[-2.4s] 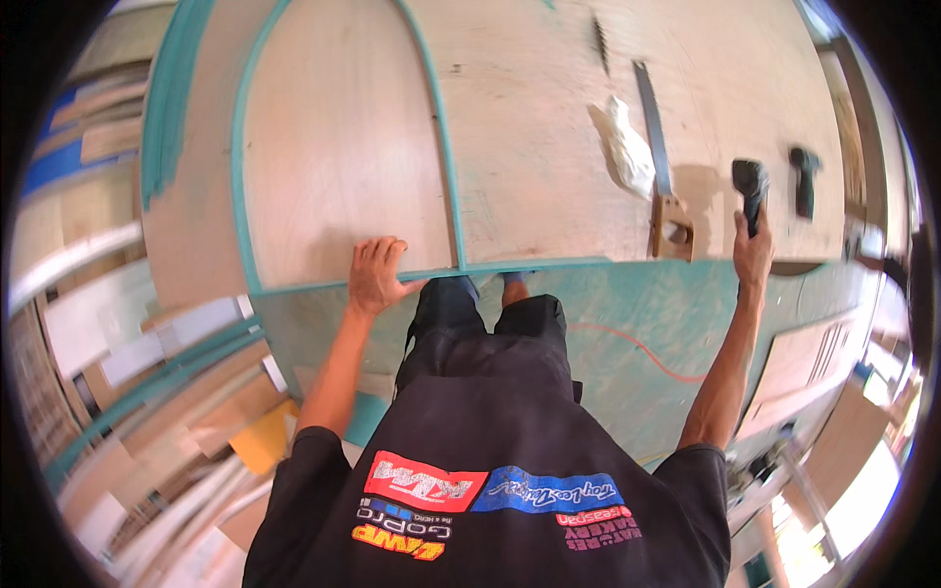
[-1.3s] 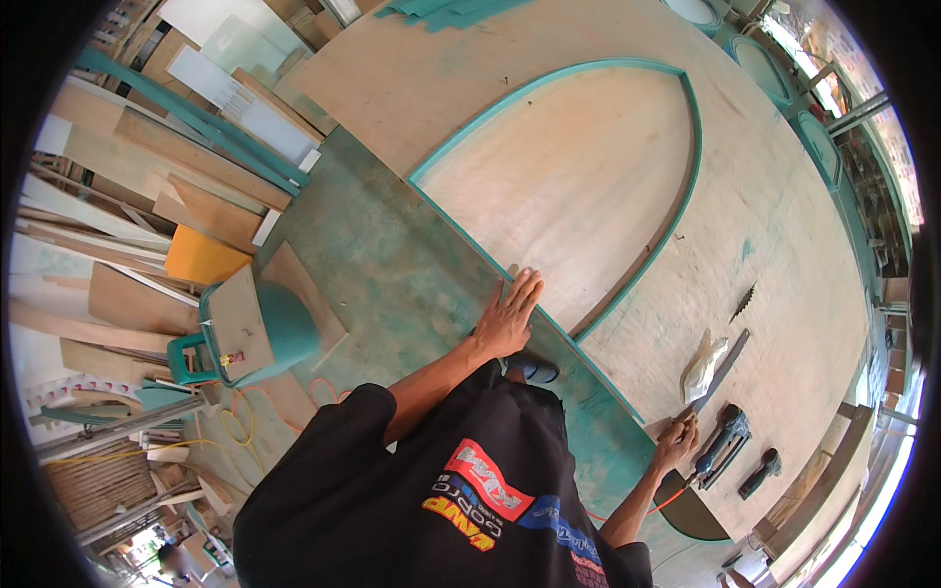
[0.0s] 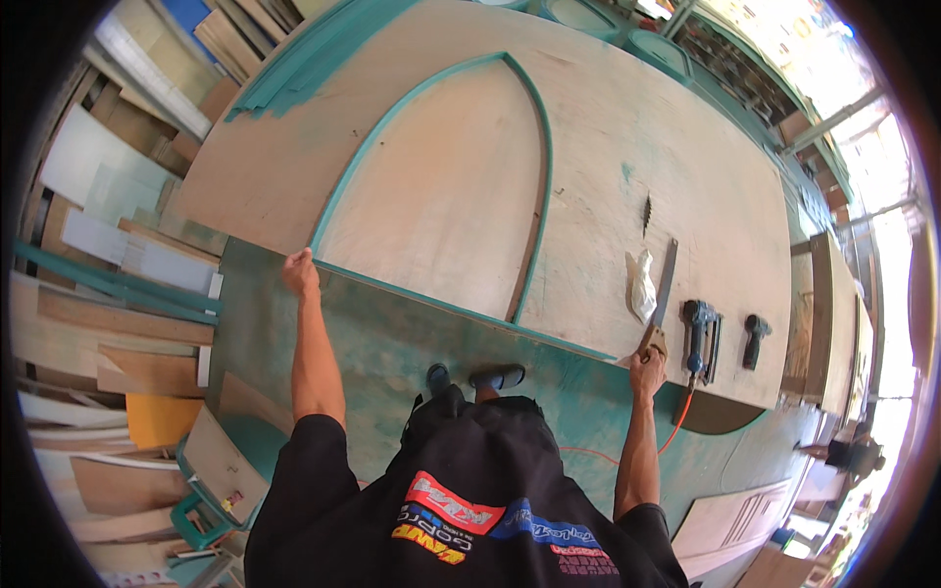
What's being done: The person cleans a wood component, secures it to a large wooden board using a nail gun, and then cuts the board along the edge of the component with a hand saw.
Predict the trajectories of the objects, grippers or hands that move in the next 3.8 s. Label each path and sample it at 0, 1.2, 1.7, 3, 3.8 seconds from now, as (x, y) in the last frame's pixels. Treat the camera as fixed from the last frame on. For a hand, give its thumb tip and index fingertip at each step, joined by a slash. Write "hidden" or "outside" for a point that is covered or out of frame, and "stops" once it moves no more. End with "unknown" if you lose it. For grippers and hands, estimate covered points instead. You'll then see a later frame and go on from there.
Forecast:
hand saw with wooden handle: (659, 312) (647, 342) (275, 317) (248, 310) (262, 313)
arched plywood panel with teal trim: (448, 198) (416, 192) (345, 188) (333, 185) (338, 193)
left hand: (309, 246)/(308, 252) (333, 258)/(325, 269) (286, 257)/(294, 262) (311, 227)/(338, 249) (315, 225)/(345, 242)
right hand: (638, 356)/(649, 351) (638, 402)/(631, 397) (271, 367)/(285, 376) (245, 362)/(251, 374) (261, 362)/(264, 372)

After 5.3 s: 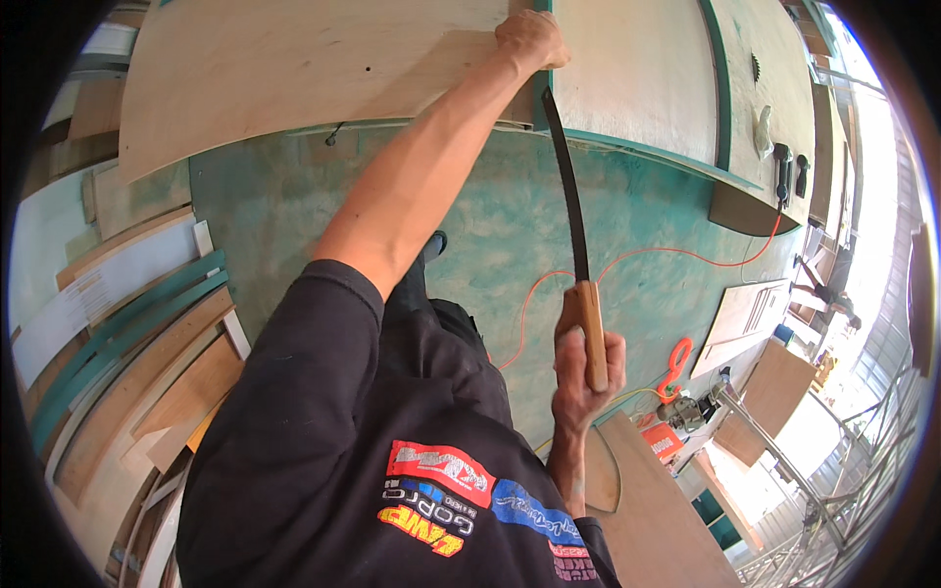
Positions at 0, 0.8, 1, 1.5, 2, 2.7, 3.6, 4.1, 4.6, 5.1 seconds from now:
hand saw with wooden handle: (581, 265) (635, 247) (616, 206) (617, 205) (599, 203) (608, 213) (612, 212) (599, 215) (609, 213) (605, 210)
left hand: (544, 51)/(538, 39) (580, 90)/(557, 44) (582, 92)/(555, 45) (583, 95)/(556, 49) (586, 96)/(555, 47) (582, 92)/(555, 48) stops
right hand: (574, 336)/(582, 343) (690, 300)/(686, 323) (673, 229)/(677, 257) (658, 230)/(668, 254) (634, 231)/(647, 252) (646, 237)/(653, 263) (654, 244)/(656, 269) (636, 256)/(643, 273) (645, 238)/(650, 265) (642, 236)/(649, 263)

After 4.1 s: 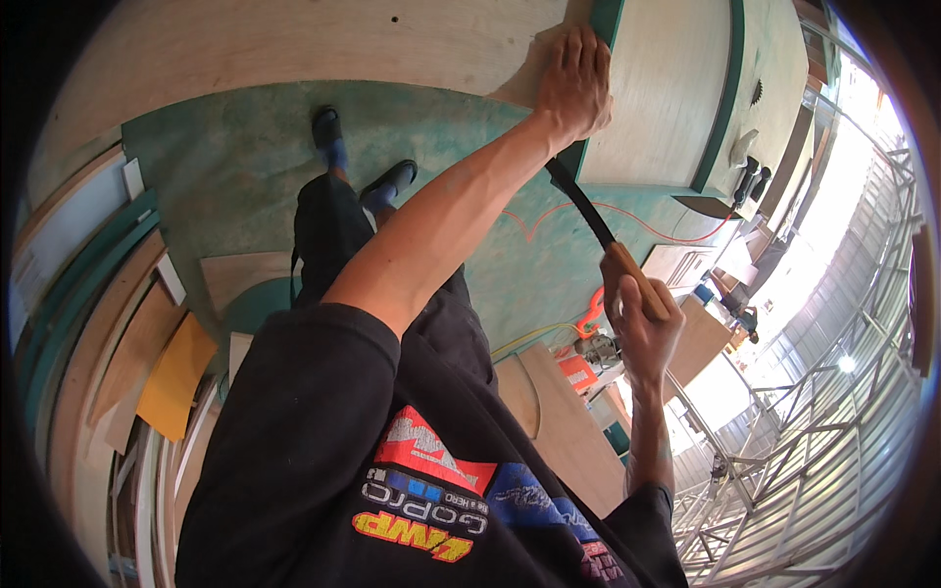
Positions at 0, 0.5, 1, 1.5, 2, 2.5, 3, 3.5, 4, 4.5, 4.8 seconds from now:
hand saw with wooden handle: (603, 234) (615, 240) (612, 234) (599, 216) (602, 224) (596, 215) (596, 220) (595, 216) (609, 229) (578, 221) (617, 231)
right hand: (630, 284)/(628, 291) (644, 276)/(638, 291) (642, 273)/(637, 288) (636, 262)/(629, 278) (636, 262)/(628, 275) (632, 256)/(628, 276) (632, 259)/(625, 273) (629, 257)/(622, 273) (641, 259)/(634, 277) (616, 255)/(613, 267) (659, 269)/(650, 282)

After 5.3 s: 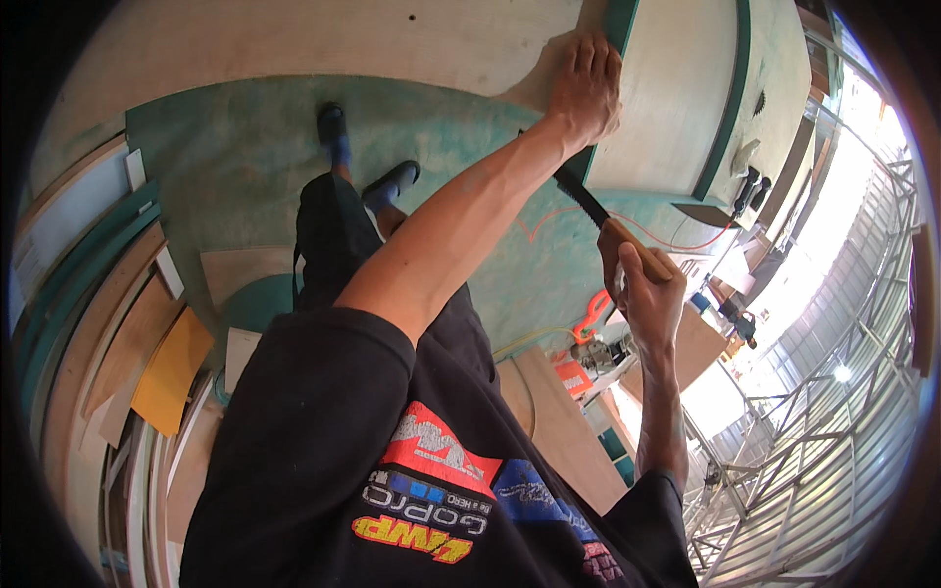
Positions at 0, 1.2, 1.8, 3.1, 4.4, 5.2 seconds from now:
hand saw with wooden handle: (597, 213) (607, 238) (601, 232) (597, 233) (611, 265) (590, 232)
right hand: (633, 252)/(630, 268) (633, 273)/(628, 289) (626, 280)/(620, 291) (617, 287)/(613, 300) (630, 312)/(624, 323) (610, 284)/(604, 293)

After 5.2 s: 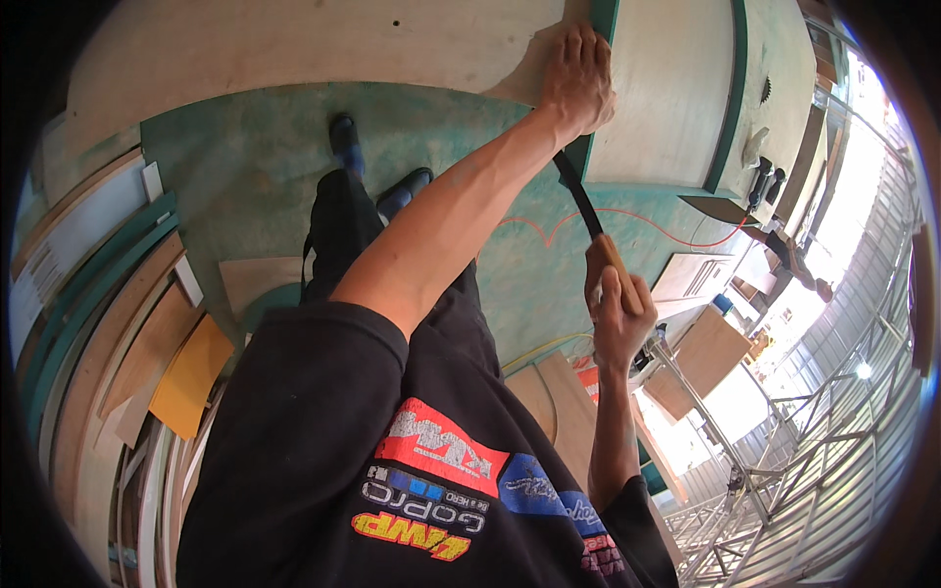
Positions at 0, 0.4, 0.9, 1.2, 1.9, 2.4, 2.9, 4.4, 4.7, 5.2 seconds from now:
hand saw with wooden handle: (593, 223) (604, 243) (592, 216) (597, 236) (597, 237) (585, 214) (597, 245) (587, 237) (587, 249) (580, 224)
left hand: (607, 83)/(594, 33) (605, 80)/(593, 30) (605, 81)/(594, 30) (606, 79)/(592, 30) (608, 81)/(597, 31) (591, 42)/(587, 15) (604, 75)/(590, 29) (605, 75)/(594, 28) (601, 76)/(590, 28) (605, 80)/(595, 32)
right hand: (615, 276)/(611, 286) (622, 292)/(618, 302) (610, 266)/(606, 277) (618, 284)/(610, 296) (612, 287)/(609, 299) (605, 259)/(601, 271) (617, 292)/(610, 303) (595, 284)/(593, 291) (595, 300)/(592, 306) (585, 269)/(582, 279)

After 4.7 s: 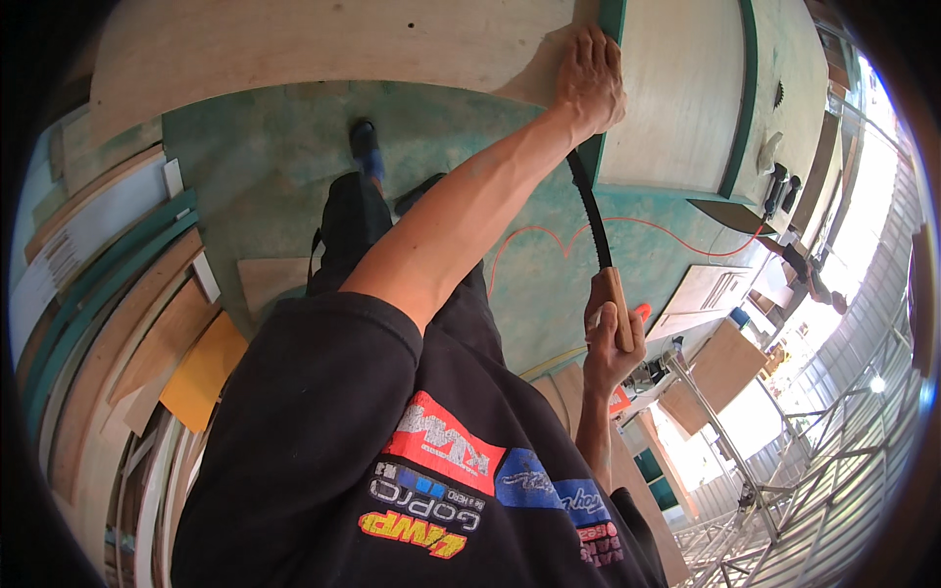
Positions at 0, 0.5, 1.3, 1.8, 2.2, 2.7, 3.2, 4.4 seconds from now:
hand saw with wooden handle: (603, 253) (596, 228) (588, 214) (589, 217) (593, 223) (597, 247) (585, 262) (518, 316)
left hand: (616, 82)/(604, 34) (621, 86)/(610, 38) (618, 84)/(608, 38) (618, 86)/(606, 37) (617, 84)/(606, 36) (614, 81)/(602, 33) (618, 83)/(605, 33) (549, 149)/(557, 147)
right hand: (609, 303)/(607, 310) (600, 273)/(597, 283) (594, 269)/(591, 279) (595, 265)/(591, 274) (597, 274)/(594, 283) (604, 295)/(599, 305) (590, 312)/(589, 317) (525, 331)/(520, 333)

